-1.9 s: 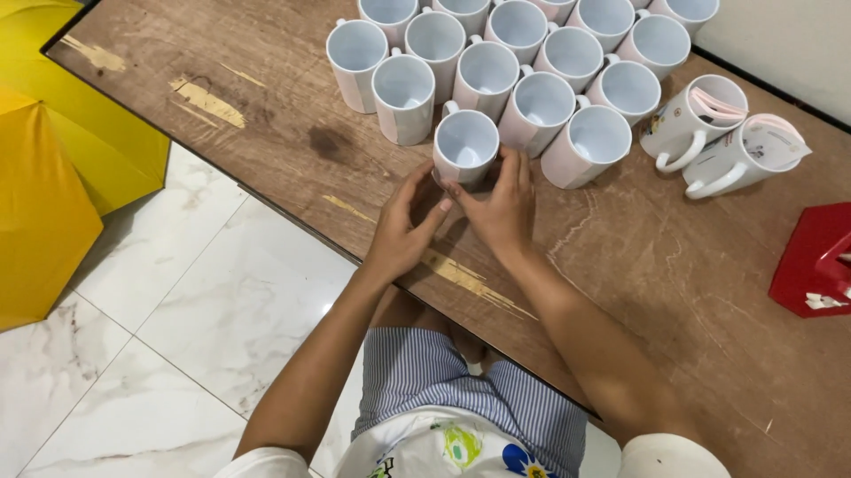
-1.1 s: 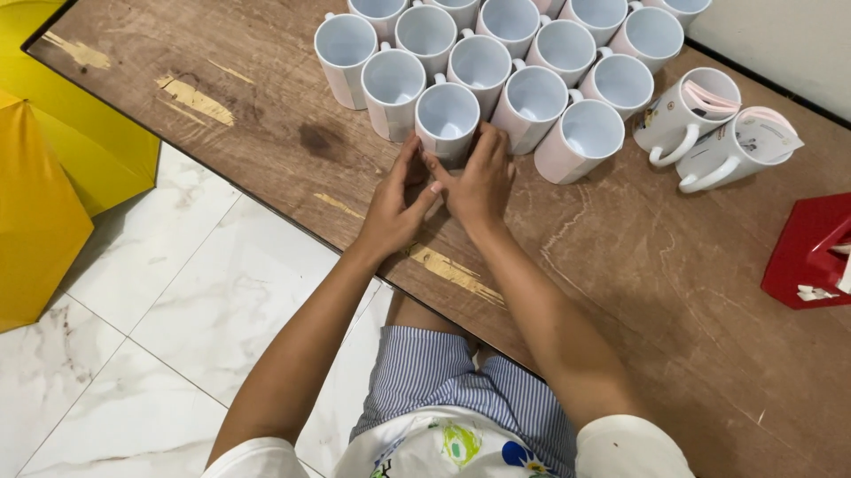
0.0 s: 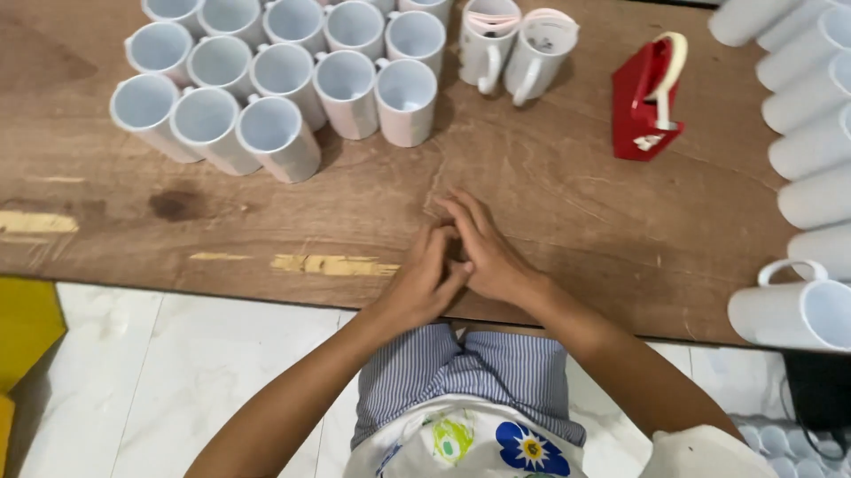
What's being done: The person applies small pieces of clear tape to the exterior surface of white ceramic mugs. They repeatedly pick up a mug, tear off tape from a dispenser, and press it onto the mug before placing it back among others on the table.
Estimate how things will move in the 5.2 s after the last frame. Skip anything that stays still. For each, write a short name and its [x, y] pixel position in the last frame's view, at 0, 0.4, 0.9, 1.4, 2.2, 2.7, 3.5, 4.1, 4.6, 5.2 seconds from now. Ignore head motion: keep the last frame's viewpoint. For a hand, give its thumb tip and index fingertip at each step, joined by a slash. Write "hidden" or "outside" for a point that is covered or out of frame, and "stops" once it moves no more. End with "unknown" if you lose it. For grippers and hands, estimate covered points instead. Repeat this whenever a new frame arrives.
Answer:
white ceramic mug: [793, 313] [793, 313] [782, 246] [606, 150] [519, 120] [527, 92] [511, 102] [500, 92] [491, 96] [505, 96]
pale pink paper sheet: hidden hidden hidden hidden hidden hidden hidden [444, 4] [439, 3] [552, 104]
left hand: [473, 268]/[462, 237] [691, 260]/[685, 213] [691, 273]/[705, 231] [554, 180]/[559, 157] [516, 153]/[518, 134] [527, 153]/[528, 134] [525, 153]/[522, 142] [522, 143]/[522, 131] [520, 137]/[517, 132] [516, 132]/[527, 134]
right hand: [443, 268]/[439, 198] [671, 248]/[701, 240] [718, 272]/[755, 283] [595, 191]/[609, 152] [548, 204]/[560, 148] [578, 149]/[597, 118] [468, 23]/[456, 26] [451, 4]/outside [448, 13]/outside [543, 124]/[539, 110]

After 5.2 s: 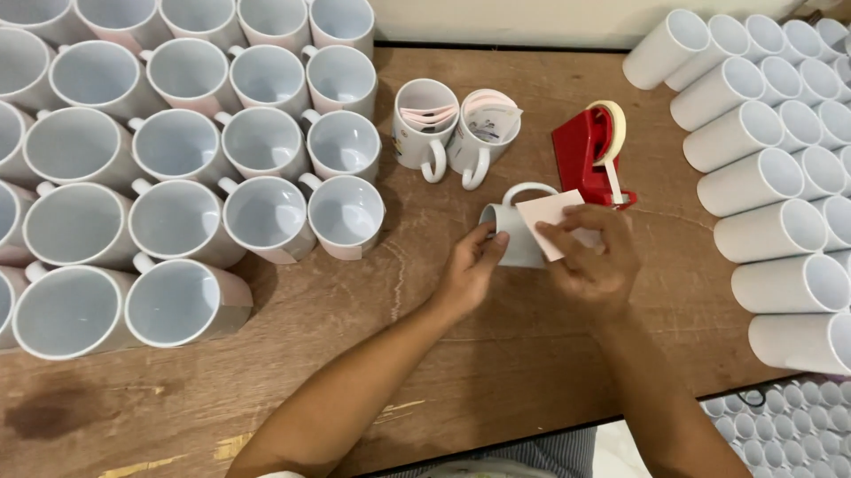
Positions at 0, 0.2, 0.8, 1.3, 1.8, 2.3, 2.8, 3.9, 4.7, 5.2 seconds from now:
white ceramic mug: [516, 234] [518, 229] [523, 223] [526, 220] [527, 231] [527, 234] [534, 244] stops
pale pink paper sheet: [556, 222] [533, 228] [530, 229] [528, 235] [531, 245] [531, 246] [536, 253] stops
left hand: [506, 233]/[515, 229] [516, 242]/[513, 217] [518, 247]/[497, 224] [527, 251]/[518, 213] [518, 256]/[507, 213] [528, 253]/[511, 220] [529, 272]/[525, 232] [524, 276]/[520, 229] stops
right hand: [548, 242]/[542, 229] [517, 261]/[515, 238] [537, 256]/[540, 215] [538, 259]/[538, 223] [539, 266]/[539, 232] [530, 269]/[540, 236] [529, 279]/[541, 240] [533, 279]/[546, 234] [535, 279]/[547, 235] [545, 283]/[552, 232]

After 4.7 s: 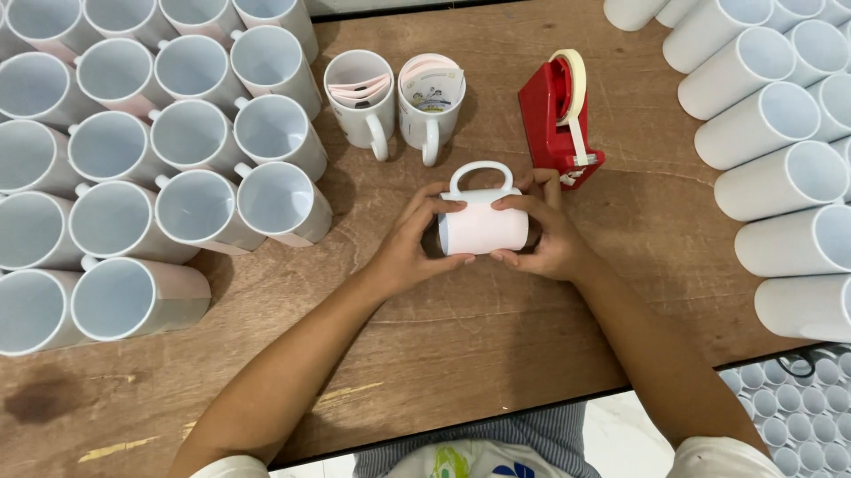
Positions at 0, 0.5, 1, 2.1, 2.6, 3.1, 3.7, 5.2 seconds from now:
white ceramic mug: [483, 219] [484, 221] [483, 222] [481, 222] [482, 220] [482, 223] [480, 223] [486, 237]
pale pink paper sheet: [485, 228] [486, 229] [485, 228] [484, 229] [485, 228] [485, 231] [483, 232] [487, 250]
small piece of tape: hidden hidden hidden hidden [579, 168] [610, 162] [492, 200] [490, 229]
left hand: [469, 257]/[462, 207] [471, 259]/[461, 208] [467, 258]/[460, 210] [467, 261]/[462, 211] [466, 260]/[462, 212] [466, 262]/[461, 214] [467, 260]/[464, 211] [474, 266]/[477, 240]
right hand: [491, 255]/[498, 207] [498, 259]/[500, 204] [605, 150]/[606, 143] [577, 166]/[584, 164] [573, 170]/[581, 167] [604, 166]/[611, 164] [502, 206]/[504, 194] [497, 222]/[542, 234]

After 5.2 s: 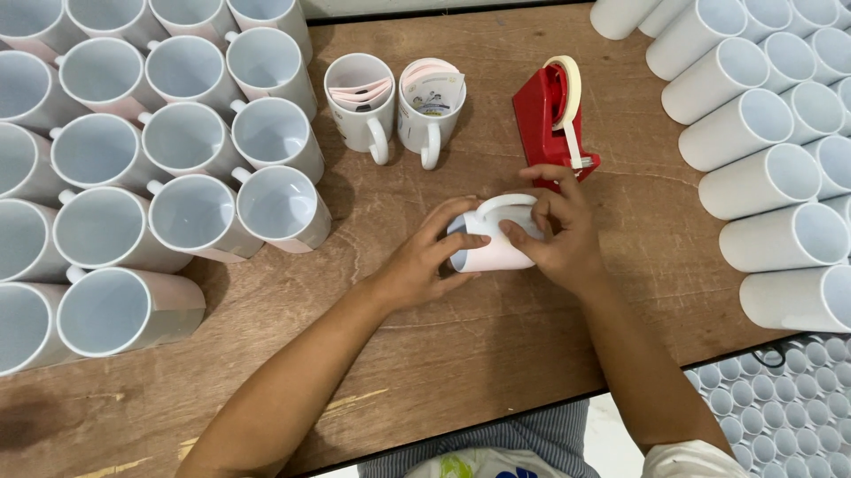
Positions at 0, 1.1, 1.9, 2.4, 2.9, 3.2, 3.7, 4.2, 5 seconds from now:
white ceramic mug: [493, 239] [494, 229] [494, 227] [488, 214] [486, 207] stops
pale pink paper sheet: [495, 252] [496, 239] [497, 236] [492, 215] [490, 208] stops
small piece of tape: [497, 231] [504, 217] [505, 215] [491, 189] [485, 182] [487, 181] [488, 181] [489, 180] hidden
small piece of tape: hidden [575, 159] [579, 167] [610, 169] [514, 238] [508, 240] [498, 239] stops
left hand: [481, 269]/[485, 242] [477, 266]/[476, 223] [477, 264]/[475, 221] [480, 248]/[464, 197] [482, 240]/[457, 191] stops
right hand: [504, 224]/[548, 235] [577, 150]/[575, 157] [576, 175]/[581, 175] [605, 169]/[609, 169] [516, 247]/[537, 178] [511, 247]/[545, 223] [501, 243]/[536, 223] [498, 237]/[533, 220] [495, 241]/[536, 188]

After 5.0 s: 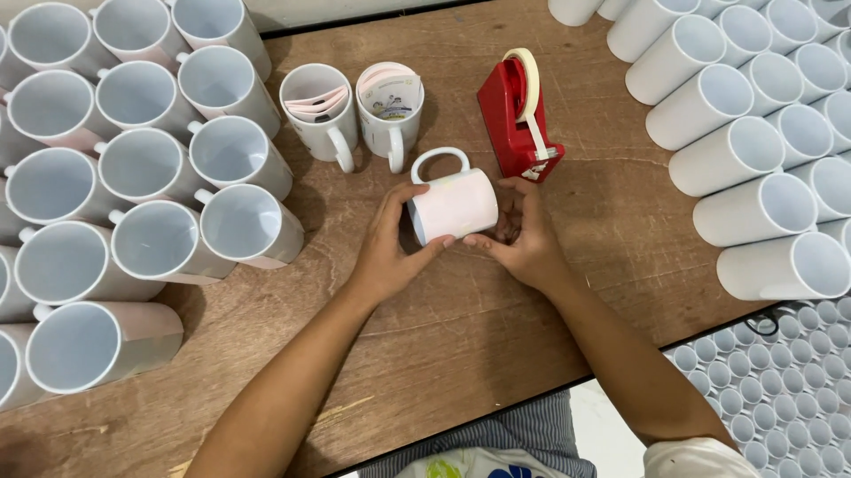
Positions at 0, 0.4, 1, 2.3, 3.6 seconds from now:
small piece of tape: [467, 234] [465, 233] [467, 229] [465, 226] [482, 243]
left hand: [450, 238]/[424, 187] [448, 241]/[412, 186] [446, 242]/[431, 246] [449, 235]/[445, 227] [453, 263]/[453, 251]
right hand: [466, 238]/[502, 183] [464, 236]/[493, 187] [466, 234]/[489, 190] [467, 231]/[492, 189] [474, 259]/[501, 208]

